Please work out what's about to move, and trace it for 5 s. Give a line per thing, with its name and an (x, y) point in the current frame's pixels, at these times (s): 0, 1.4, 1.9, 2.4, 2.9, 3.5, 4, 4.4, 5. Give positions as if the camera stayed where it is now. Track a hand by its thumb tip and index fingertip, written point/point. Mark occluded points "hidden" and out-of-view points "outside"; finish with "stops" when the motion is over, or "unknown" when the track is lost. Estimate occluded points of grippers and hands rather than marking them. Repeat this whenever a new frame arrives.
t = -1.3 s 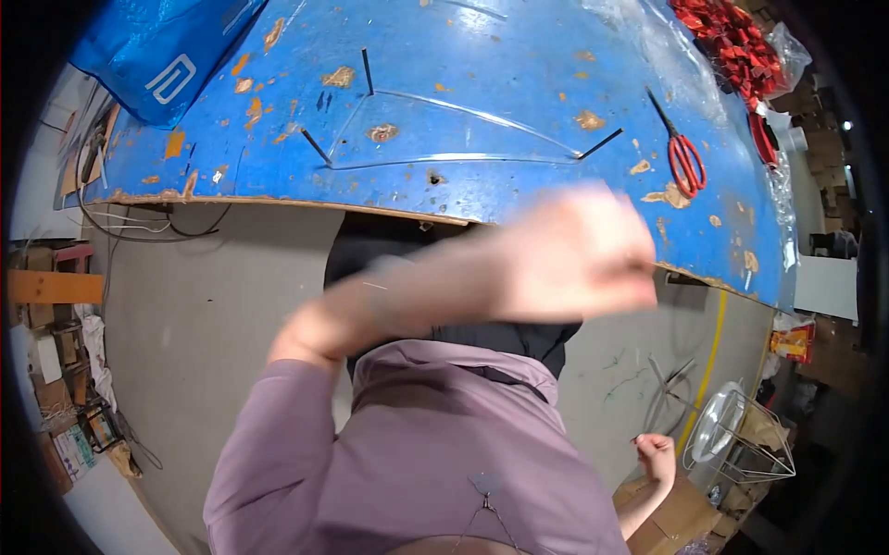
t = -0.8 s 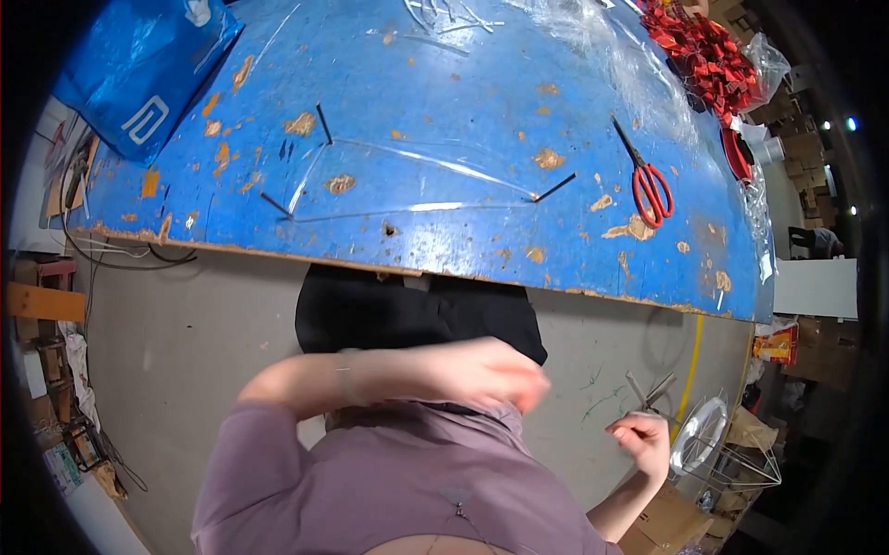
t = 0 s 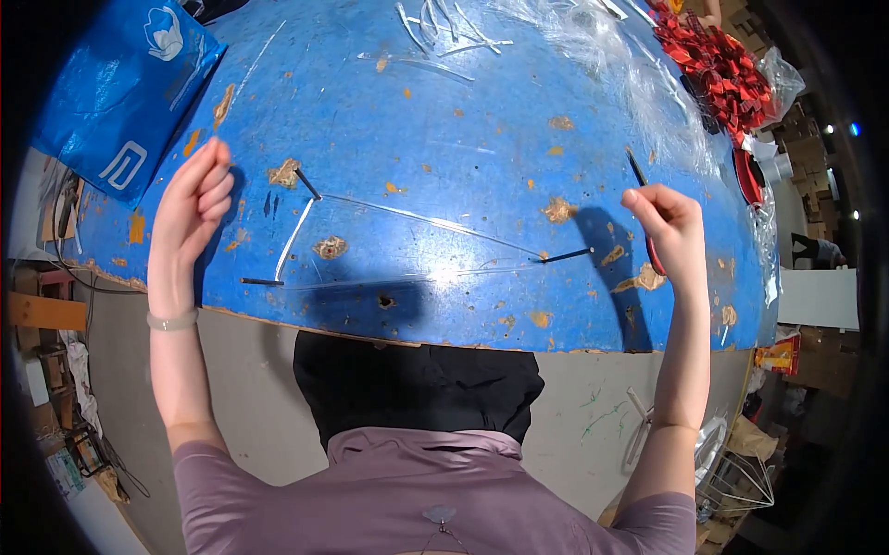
clear plastic line: (431, 222) (410, 211) (402, 205) (442, 204) (458, 204) (437, 235) (429, 244) (420, 219) (368, 212)
left hand: (204, 141)/(216, 160) (562, 321)/(545, 242) unknown
right hand: (627, 194)/(630, 207) (662, 377)/(659, 397) (660, 411)/(655, 426) (658, 403)/(654, 417) (655, 414)/(651, 431) (605, 464)/(609, 464) (652, 361)/(652, 356) (641, 258)/(637, 259) (650, 211)/(651, 213)

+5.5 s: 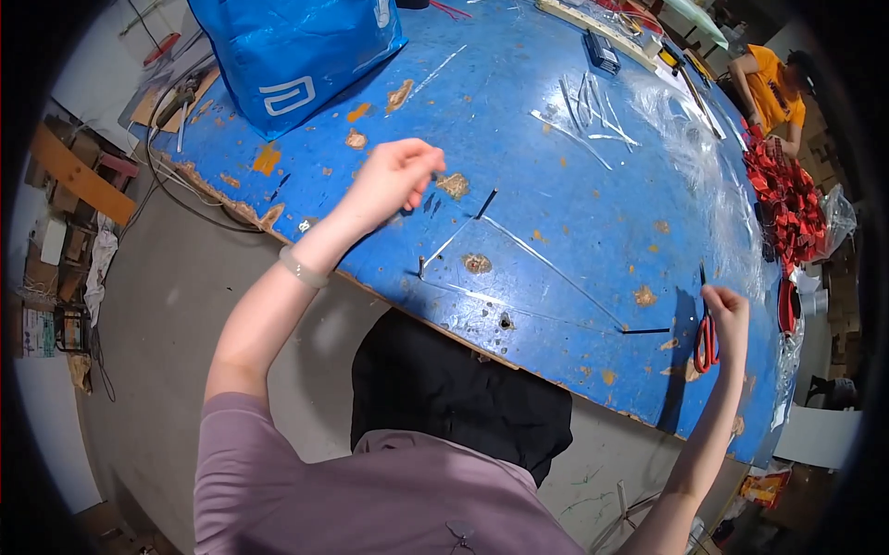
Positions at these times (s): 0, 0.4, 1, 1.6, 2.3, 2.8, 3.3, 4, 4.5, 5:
clear plastic line: (535, 255) (536, 258) (527, 256) (501, 244) (540, 278) (523, 310) (547, 268) (541, 257) (541, 278) (530, 328)
left hand: (440, 150)/(444, 168) (439, 182)/(445, 171) (515, 307)/(478, 241) (614, 380)/(624, 320) (574, 502)/(562, 508) (318, 249)/(327, 279) (479, 185)/(478, 174) (634, 503)/(641, 477) (549, 426)/(537, 449) (448, 359)/(444, 387)
right hand: (712, 288)/(709, 300) (685, 437)/(680, 451) (644, 489)/(637, 497) (635, 499)/(628, 506) (605, 504)/(609, 498) (718, 436)/(712, 432) (706, 274)/(706, 281) (622, 532)/(617, 545) (662, 500)/(659, 501) (663, 465)/(665, 463)

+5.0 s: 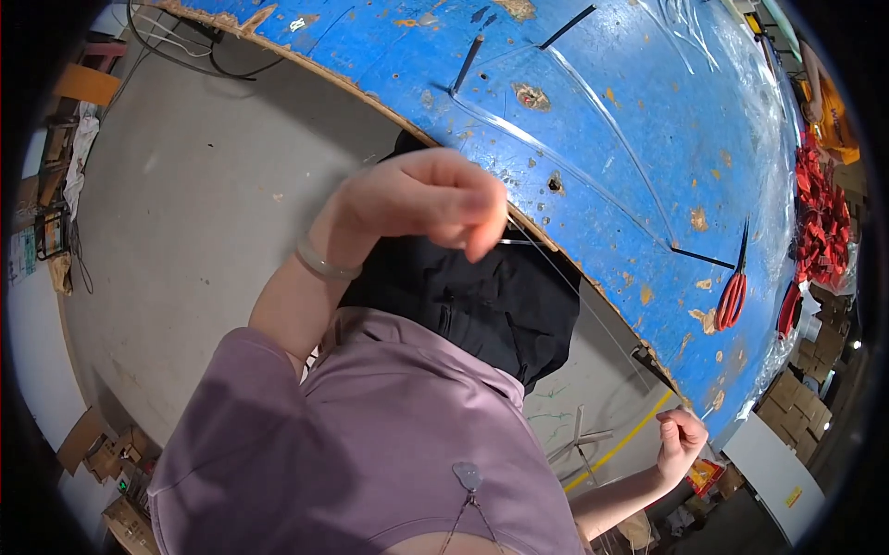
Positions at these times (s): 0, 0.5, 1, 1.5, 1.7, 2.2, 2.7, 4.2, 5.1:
clear plastic line: (576, 208) (640, 137) (629, 104) (599, 129) (604, 132) (600, 134) (602, 136) (659, 211) (593, 119)
left hand: (485, 212)/(465, 255) (371, 44)/(390, 88) outside (518, 27)/(506, 48) (533, 47)/(513, 63) (537, 50)/(500, 47) (532, 51)/(487, 36) (387, 187)/(382, 211) (505, 52)/(490, 24)
right hand: (661, 420)/(660, 417) (766, 266)/(765, 269) (777, 119)/(780, 118) (718, 177)/(717, 190) (726, 244)/(724, 263) (689, 372)/(681, 386) (659, 400)/(649, 412) (707, 387)/(707, 386) (707, 176)/(714, 186)

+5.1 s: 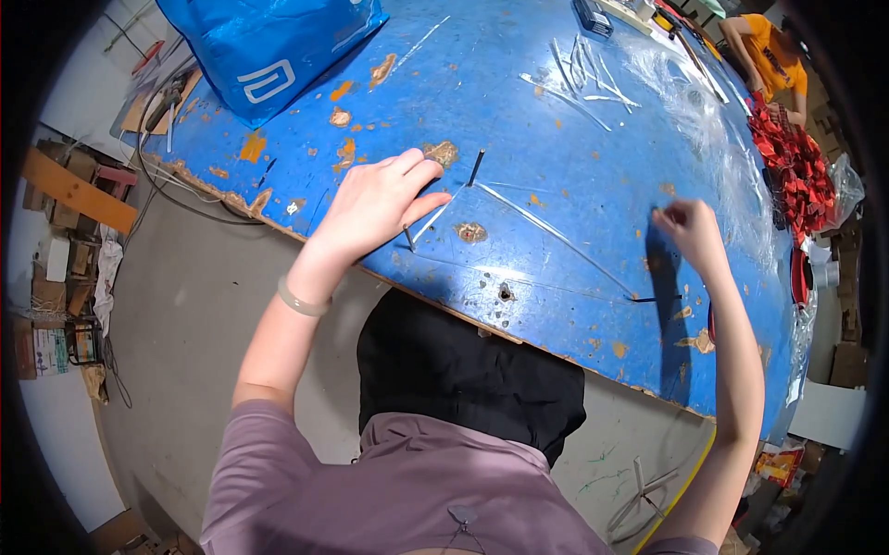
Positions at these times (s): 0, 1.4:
clear plastic line: (535, 219) (551, 271)
left hand: (445, 196)/(429, 176) (504, 397)/(496, 411)
right hand: (657, 215)/(669, 219) (653, 482)/(653, 486)

